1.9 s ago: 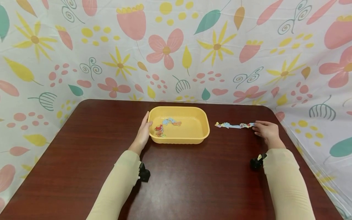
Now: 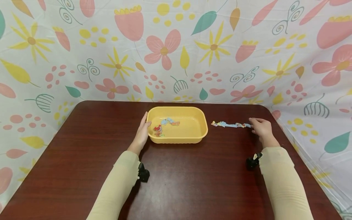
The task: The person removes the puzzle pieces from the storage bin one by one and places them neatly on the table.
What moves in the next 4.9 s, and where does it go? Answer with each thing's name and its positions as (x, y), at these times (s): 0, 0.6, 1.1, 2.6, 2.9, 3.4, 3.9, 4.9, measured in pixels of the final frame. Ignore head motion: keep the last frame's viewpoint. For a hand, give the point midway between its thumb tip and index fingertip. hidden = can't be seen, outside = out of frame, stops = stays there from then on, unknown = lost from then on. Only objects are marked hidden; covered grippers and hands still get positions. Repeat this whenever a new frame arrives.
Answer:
right hand: (256, 117) (246, 116) (238, 115) (215, 113) (208, 112) (196, 113) (188, 113) (184, 120)

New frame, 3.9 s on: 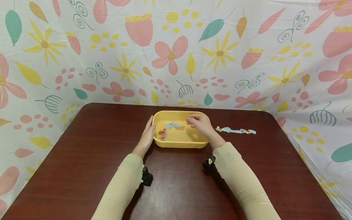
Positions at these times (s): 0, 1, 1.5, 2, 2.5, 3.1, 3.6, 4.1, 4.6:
small orange puzzle piece: (181, 128) (181, 128) (180, 128) (181, 127) (184, 124) (191, 119) (203, 118) (212, 120) (219, 122)
right hand: (193, 117) (188, 124) (187, 128) (188, 128) (191, 124) (198, 120) (209, 118) (219, 119) (228, 120)

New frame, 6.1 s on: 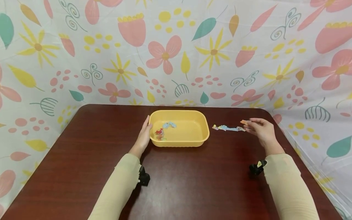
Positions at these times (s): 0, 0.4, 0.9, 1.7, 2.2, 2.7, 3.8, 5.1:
small orange puzzle piece: (244, 122) (252, 123) (257, 127) (257, 129) stops
right hand: (255, 121) (263, 121) (266, 126) (266, 128) (270, 125) (264, 122) (235, 111) (204, 112)

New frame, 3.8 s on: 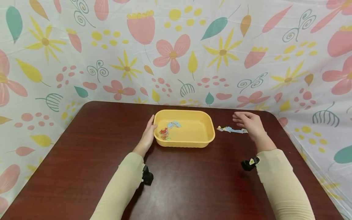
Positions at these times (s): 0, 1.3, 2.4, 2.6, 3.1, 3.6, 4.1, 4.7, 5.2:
right hand: (241, 113) (210, 113) (186, 120) (182, 123) (175, 135) (174, 138) (170, 133) (172, 133) (169, 133)

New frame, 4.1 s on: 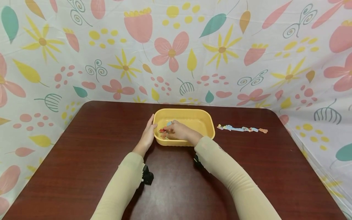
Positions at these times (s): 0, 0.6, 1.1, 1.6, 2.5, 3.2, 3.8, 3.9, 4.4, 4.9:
light blue puzzle piece with yellow tip: (166, 136) (166, 136) hidden hidden (178, 136) (184, 127) (197, 120) (198, 120) (207, 120) (217, 123)
right hand: (170, 132) (171, 132) (168, 133) (172, 134) (180, 133) (189, 122) (205, 118) (207, 117) (217, 116) (227, 119)

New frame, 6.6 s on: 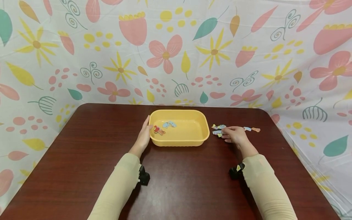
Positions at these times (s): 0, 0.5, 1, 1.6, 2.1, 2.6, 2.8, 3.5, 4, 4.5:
right hand: (229, 129) (231, 128) (231, 125) (224, 120) (212, 117) (198, 114) (193, 115) (177, 119) (169, 123) (167, 131)

